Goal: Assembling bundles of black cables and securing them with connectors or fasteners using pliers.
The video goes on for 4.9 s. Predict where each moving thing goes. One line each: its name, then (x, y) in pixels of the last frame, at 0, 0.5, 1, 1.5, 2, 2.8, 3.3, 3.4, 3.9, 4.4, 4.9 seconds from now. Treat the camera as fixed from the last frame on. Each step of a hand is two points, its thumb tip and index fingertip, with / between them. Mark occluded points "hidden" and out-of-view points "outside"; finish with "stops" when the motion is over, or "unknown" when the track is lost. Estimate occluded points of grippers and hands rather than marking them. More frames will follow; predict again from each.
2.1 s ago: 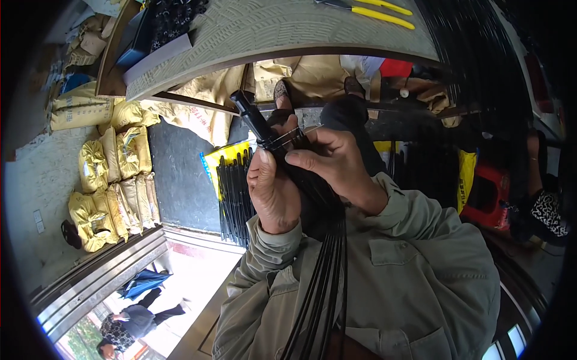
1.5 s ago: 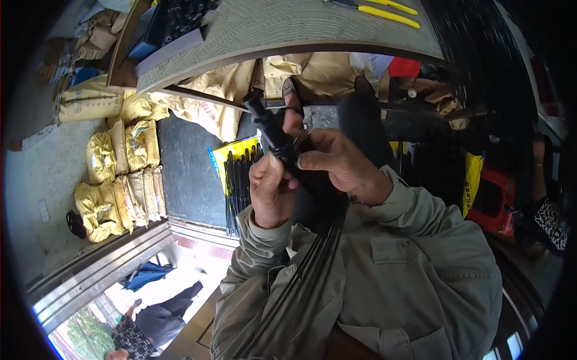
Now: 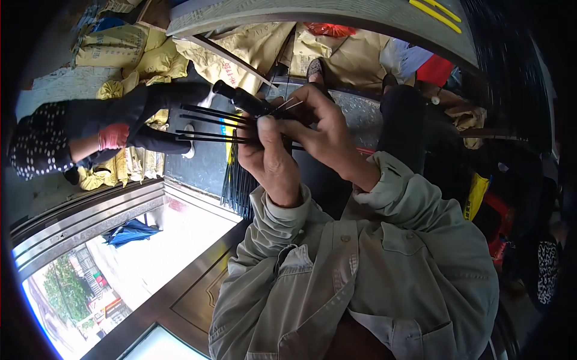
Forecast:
bundle of black umbrella ribs: (261, 128) (275, 134) (282, 144) (282, 139) (260, 134) (296, 134) (336, 104) (327, 101) (312, 121) (310, 160) (313, 139)
yellow-handled pliers: (431, 9) (431, 9) (431, 9) (431, 9) (431, 9) (431, 9) (416, 2) (415, 1) (415, 56) (385, 85) (417, 108)
left hand: (265, 120)/(258, 100) (257, 124)/(257, 109) (258, 137)/(263, 113) (251, 137)/(264, 111) (249, 141)/(273, 114) (327, 126)/(314, 109) (349, 106)/(345, 104) (343, 114)/(341, 109) (332, 128)/(328, 116) (334, 154)/(323, 146) (336, 141)/(329, 131)
right hand: (278, 121)/(285, 116) (282, 132)/(291, 126) (283, 140)/(289, 130) (285, 139)/(290, 128) (288, 144)/(299, 135) (325, 126)/(310, 93) (416, 14)/(430, 9) (414, 15)/(430, 10) (387, 99)/(378, 89) (360, 148)/(354, 132) (409, 110)/(406, 86)

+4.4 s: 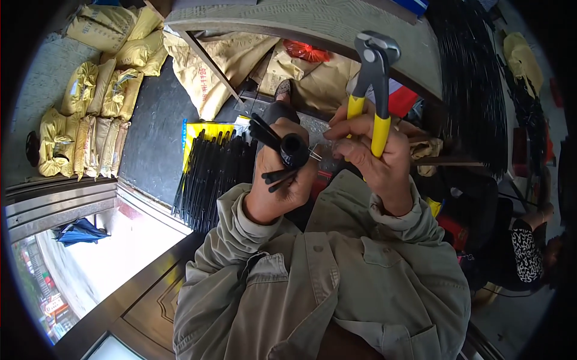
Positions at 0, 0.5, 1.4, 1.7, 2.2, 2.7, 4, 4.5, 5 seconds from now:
bundle of black umbrella ribs: (290, 157) (295, 138) (290, 133) (290, 131) (294, 130) (298, 134) (304, 178) (300, 161) (292, 146)
yellow-handled pliers: (371, 94) (393, 116) (378, 96) (396, 103) (387, 118) (384, 126) (375, 185) (366, 149) (345, 150)
left hand: (311, 154)/(305, 143) (314, 143)/(311, 132) (313, 138)/(312, 123) (312, 140)/(310, 122) (312, 135)/(311, 120) (313, 142)/(311, 124) (328, 203)/(337, 155) (337, 186)/(331, 138) (329, 168)/(313, 124)
right hand: (338, 148)/(335, 133) (382, 122)/(383, 101) (337, 147)/(335, 133) (383, 91)/(385, 84) (373, 106)/(379, 102) (381, 110)/(384, 110) (397, 205)/(380, 177) (387, 152)/(377, 135) (350, 163)/(347, 145)

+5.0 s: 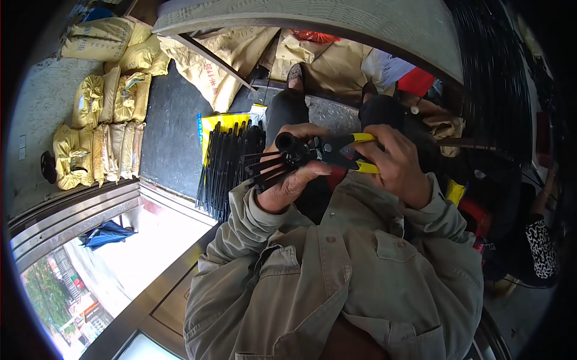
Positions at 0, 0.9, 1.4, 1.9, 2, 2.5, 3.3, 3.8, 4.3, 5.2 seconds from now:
bundle of black umbrella ribs: (294, 156) (263, 163) (254, 160) (255, 151) (255, 153) (268, 163) (268, 140) (277, 125) (273, 122) (260, 120)
yellow-handled pliers: (353, 153) (317, 101) (319, 106) (343, 134) (341, 142) (355, 165) (341, 143) (358, 152) (326, 150) (365, 42)
left hand: (335, 177)/(316, 128) (300, 150)/(266, 99) (296, 150)/(268, 98) (293, 148)/(264, 92) (298, 150)/(267, 93) (312, 188)/(311, 138) (289, 153)/(298, 120) (251, 121)/(314, 108) (240, 112)/(295, 106) (232, 114)/(265, 87)
right hand: (363, 162)/(357, 142) (299, 158)/(304, 128) (326, 141)/(326, 124) (347, 129)/(348, 111) (350, 141)/(351, 120) (368, 186)/(365, 142) (372, 155)/(358, 133) (388, 183)/(376, 186) (341, 172)/(337, 179) (349, 71)/(351, 66)

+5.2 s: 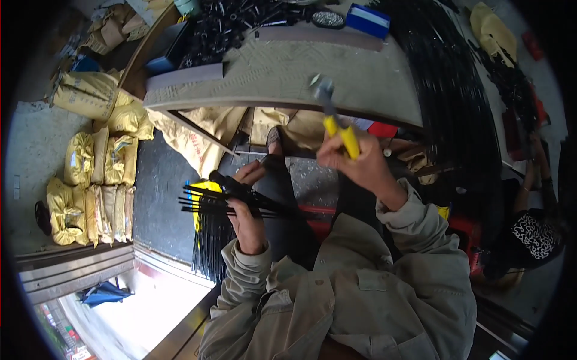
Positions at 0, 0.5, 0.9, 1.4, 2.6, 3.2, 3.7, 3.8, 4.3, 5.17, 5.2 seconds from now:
bundle of black umbrella ribs: (254, 202) (252, 186) (246, 180) (259, 195) (274, 227) (256, 219) (258, 222) (254, 221) (266, 233) (303, 184) (319, 176)
yellow-handled pliers: (335, 121) (335, 9) (330, 2) (323, 140) (334, 185) (324, 201) (324, 197) (319, 204) (341, 216) (372, 80) (372, 80)
left hand: (232, 200)/(255, 170) (241, 186)/(274, 171) (238, 180)/(265, 166) (258, 199)/(282, 177) (276, 222)/(287, 200) (249, 224)/(274, 195) (258, 232)/(277, 191) (255, 224)/(276, 187) (259, 244)/(291, 213) (184, 187)/(210, 167) (204, 176)/(232, 162)
right hand: (324, 151)/(325, 146) (339, 22)/(342, 16) (336, 13)/(338, 7) (297, 172)/(298, 164) (297, 221)/(294, 215) (345, 188)/(340, 180) (350, 191)/(343, 180) (342, 199)/(334, 188) (369, 224)/(354, 219) (324, 201)/(315, 187) (342, 177)/(332, 159)

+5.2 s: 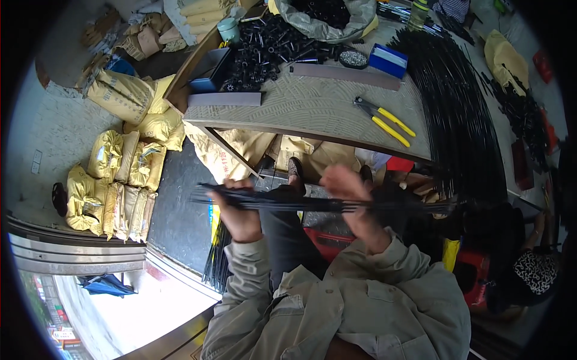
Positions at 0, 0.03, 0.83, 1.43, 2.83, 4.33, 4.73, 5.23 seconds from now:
bundle of black umbrella ribs: (320, 204) (333, 197) (312, 183) (293, 189) (355, 182) (310, 236) (306, 226) (317, 228)
black plastic end cap: hidden hidden hidden hidden (361, 171) (307, 230) (302, 220) (287, 223)
left hand: (217, 195)/(242, 182) (236, 189)/(261, 180) (313, 188)/(307, 179) (302, 198)/(304, 187) (356, 191)/(349, 168) (300, 240)/(308, 224) (296, 228)/(299, 213) (293, 229)/(286, 207)
right hand: (336, 217)/(329, 206) (352, 198)/(345, 183) (319, 194)/(325, 183) (279, 83)/(280, 76) (366, 177)/(366, 169) (319, 246)/(324, 228) (309, 229)/(319, 215) (312, 227)/(320, 209)

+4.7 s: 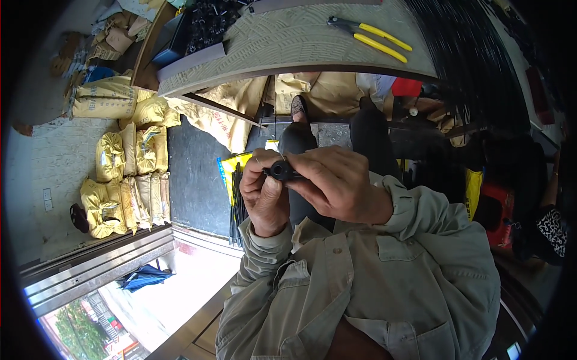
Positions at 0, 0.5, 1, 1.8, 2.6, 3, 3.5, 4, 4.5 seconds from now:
bundle of black umbrella ribs: (287, 177) (302, 177) (309, 196) (290, 188) (281, 176) (291, 190) (305, 205) (293, 190) (281, 177)
yellow-handled pliers: (366, 35) (366, 35) (366, 35) (382, 17) (329, 140) (346, 159) (369, 192) (349, 161) (350, 176)
black plastic end cap: (280, 170) (267, 177) (294, 189) (265, 160) (267, 166) (279, 178) (298, 200) (286, 185) (276, 169)
left hand: (274, 181)/(277, 163) (273, 182)/(264, 157) (310, 196)/(303, 176) (265, 168)/(288, 162) (254, 172)/(281, 152) (275, 183)/(284, 147) (322, 222)/(314, 172) (315, 203)/(303, 160) (257, 174)/(295, 147)
right hand: (291, 179)/(298, 161) (300, 176)/(299, 154) (312, 183)/(303, 174) (388, 31)/(394, 27) (324, 130)/(327, 128) (354, 162)/(351, 147) (392, 206)/(366, 184) (373, 161)/(357, 147) (375, 198)/(365, 195)

